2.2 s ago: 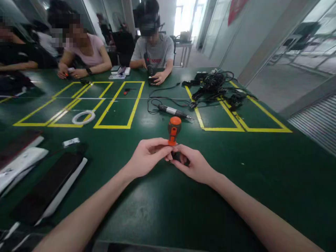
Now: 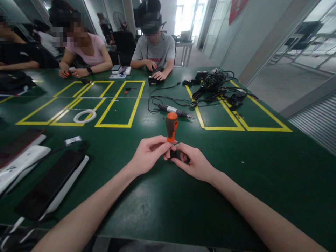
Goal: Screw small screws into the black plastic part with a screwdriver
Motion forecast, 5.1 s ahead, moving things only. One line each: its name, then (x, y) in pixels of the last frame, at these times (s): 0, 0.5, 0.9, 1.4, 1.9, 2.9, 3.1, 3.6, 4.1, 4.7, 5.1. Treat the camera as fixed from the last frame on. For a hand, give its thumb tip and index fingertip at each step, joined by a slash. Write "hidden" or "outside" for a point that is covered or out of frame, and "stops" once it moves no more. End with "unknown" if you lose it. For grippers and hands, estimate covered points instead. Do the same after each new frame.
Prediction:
orange and black screwdriver: (172, 130) (172, 132) (169, 138) (177, 131) (174, 128) (174, 131) (175, 132) (171, 128) (172, 129) (168, 130) (175, 129)
left hand: (176, 145)/(175, 146) (177, 146)/(174, 149) (181, 153)/(168, 147) (180, 147)/(173, 144) (177, 144)/(177, 146) (178, 148)/(177, 146) (178, 148)/(176, 147) (175, 142)/(175, 147) (175, 143)/(173, 142) (178, 147)/(174, 143) (178, 146)/(174, 144)

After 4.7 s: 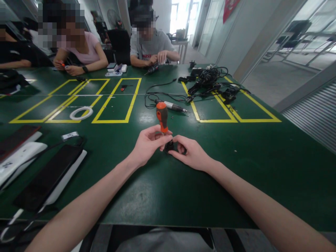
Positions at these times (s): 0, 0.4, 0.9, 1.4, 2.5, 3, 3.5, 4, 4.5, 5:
orange and black screwdriver: (163, 122) (170, 121) (166, 118) (166, 118) (170, 125) (167, 125) (167, 126) (168, 121) stops
left hand: (173, 138)/(170, 135) (174, 136)/(170, 136) (170, 132)/(170, 133) (171, 133)/(167, 130) (173, 139)/(167, 136) (173, 141)/(166, 135) (173, 141)/(165, 137) (170, 135)/(172, 135) (173, 138)/(169, 133) (175, 139)/(167, 134)

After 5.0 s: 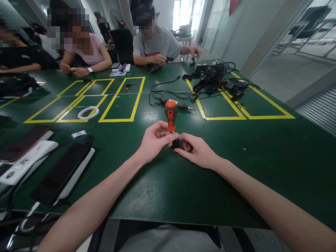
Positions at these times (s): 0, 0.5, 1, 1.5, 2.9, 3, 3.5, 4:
left hand: (181, 136)/(173, 131) (181, 134)/(175, 134) (175, 129)/(178, 133) (177, 131)/(177, 133) stops

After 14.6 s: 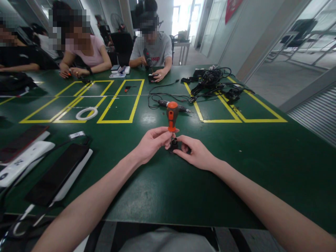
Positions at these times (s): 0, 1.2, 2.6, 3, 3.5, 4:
orange and black screwdriver: (172, 121) (175, 123) (190, 126) (190, 130) (192, 134) (193, 131)
small black plastic part: (178, 146) (174, 147) (171, 147) (171, 148) (169, 151) (168, 149)
left hand: (175, 134)/(177, 135) (176, 138)/(172, 136) (176, 155)/(174, 147) stops
right hand: (174, 151)/(173, 146) (170, 136)/(173, 132) (179, 138)/(177, 137) (178, 140)/(178, 146) (174, 141)/(178, 145) (175, 140)/(183, 144)

